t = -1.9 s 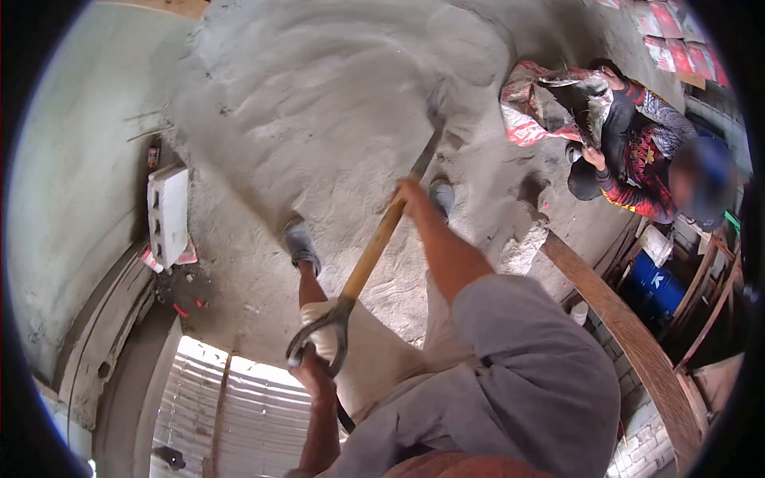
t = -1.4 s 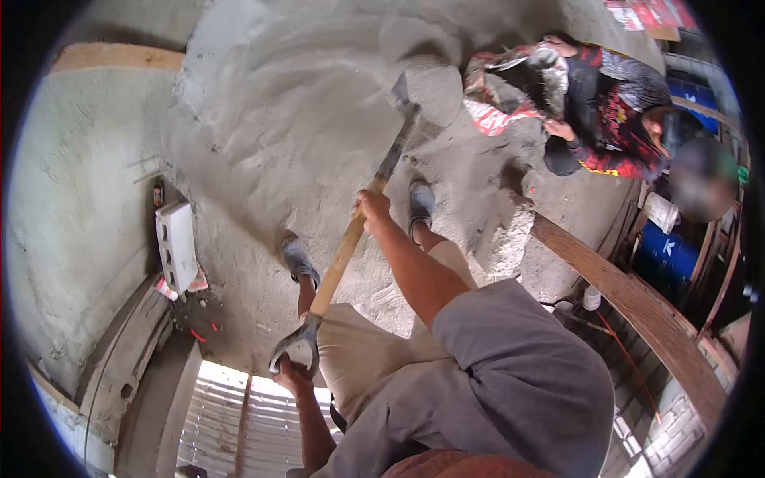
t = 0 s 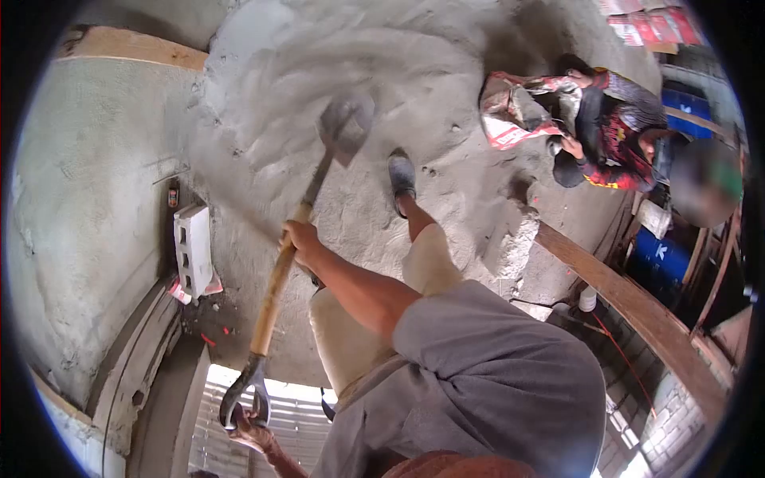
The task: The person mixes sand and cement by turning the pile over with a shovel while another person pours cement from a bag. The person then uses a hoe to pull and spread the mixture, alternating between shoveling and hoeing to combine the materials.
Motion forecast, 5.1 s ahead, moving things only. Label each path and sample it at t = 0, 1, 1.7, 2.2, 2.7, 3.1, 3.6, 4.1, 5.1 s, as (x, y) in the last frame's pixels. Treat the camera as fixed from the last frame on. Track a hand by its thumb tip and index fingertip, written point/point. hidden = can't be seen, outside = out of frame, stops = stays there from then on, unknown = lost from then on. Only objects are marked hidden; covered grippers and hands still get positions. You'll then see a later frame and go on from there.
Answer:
wooden-shafted shovel with D-grip: (285, 261) (372, 182) (505, 168) (317, 224) (281, 68) (355, 27) (350, 166) (310, 255) (407, 243)
left hand: (239, 404)/(240, 402) (272, 280)/(273, 288) (396, 305)/(390, 305) (240, 377)/(239, 373) (186, 156)/(191, 169) (218, 41)/(215, 38) (216, 298)/(208, 293) (230, 375)/(227, 373) (280, 370)/(278, 369)
right hand: (286, 219)/(288, 221) (384, 149)/(387, 150) (523, 113)/(517, 123) (336, 149)/(337, 153) (299, 45)/(300, 49) (377, 24)/(373, 28) (375, 120)/(372, 125) (323, 214)/(320, 219) (422, 192)/(422, 197)

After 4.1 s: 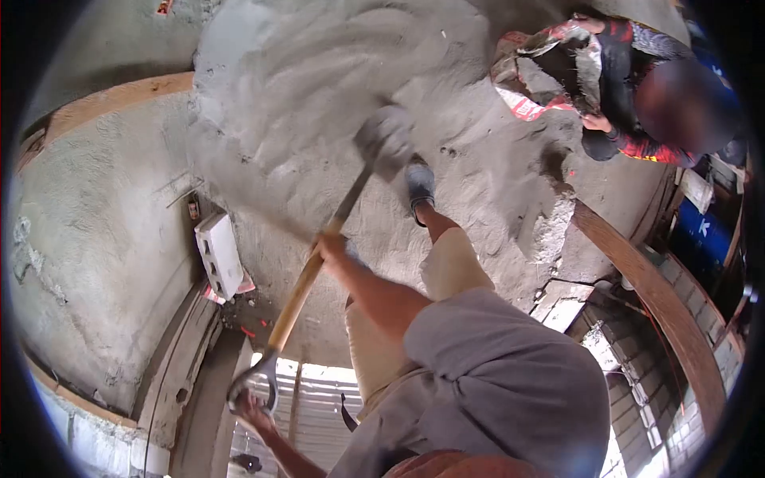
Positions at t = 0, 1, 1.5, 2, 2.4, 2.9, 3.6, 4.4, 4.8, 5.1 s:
wooden-shafted shovel with D-grip: (311, 270) (387, 274) (478, 251) (313, 323) (400, 253) (405, 239) (444, 291) (297, 297) (362, 172) (376, 142)
left hand: (245, 386)/(244, 383) (277, 391)/(276, 389) (341, 423)/(331, 425) (258, 419)/(258, 418) (328, 349)/(327, 352) (329, 322)/(328, 326) (323, 420)/(321, 418) (261, 407)/(261, 409) (283, 289)/(280, 291) (295, 227)/(296, 233)
right hand: (321, 225)/(318, 231) (405, 209)/(406, 214) (521, 127)/(506, 138) (319, 279)/(319, 282) (408, 213)/(407, 213) (418, 196)/(418, 199) (469, 211)/(467, 218) (301, 245)/(302, 248) (373, 131)/(373, 136) (392, 104)/(393, 107)

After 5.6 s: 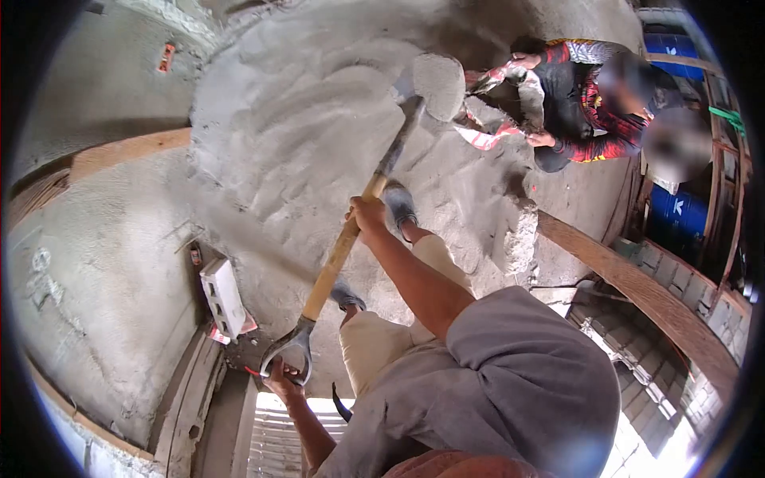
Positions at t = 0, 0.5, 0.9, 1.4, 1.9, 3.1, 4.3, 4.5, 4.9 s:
wooden-shafted shovel with D-grip: (344, 244) (431, 227) (326, 283) (268, 169) (333, 101) (316, 173) (339, 217) (332, 252) (387, 236)
left hand: (277, 353)/(277, 358) (333, 353)/(322, 355) (289, 392)/(288, 393) (246, 279)/(250, 282) (239, 151)/(235, 150) (234, 259)/(229, 256) (273, 289)/(270, 291) (266, 337)/(262, 338) (281, 353)/(273, 346)
right hand: (353, 195)/(356, 198) (472, 147)/(467, 157) (330, 216)/(330, 218) (266, 136)/(268, 140) (359, 78)/(356, 82) (343, 127)/(341, 133) (350, 185)/(352, 188) (343, 214)/(343, 218) (416, 174)/(410, 181)

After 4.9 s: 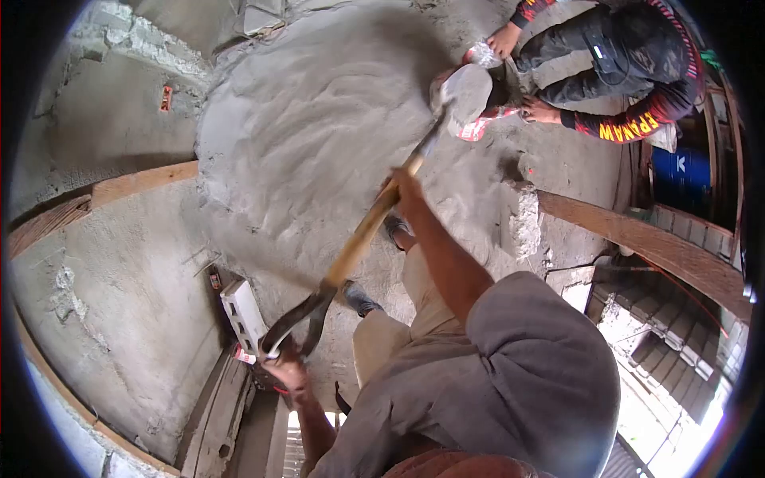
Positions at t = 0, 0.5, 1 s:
wooden-shafted shovel with D-grip: (374, 219) (380, 263) (339, 310)
left hand: (287, 334)/(281, 330) (314, 379)/(308, 377) (305, 402)/(303, 402)
right hand: (396, 163)/(392, 170) (405, 198)/(398, 203) (338, 277)/(339, 280)

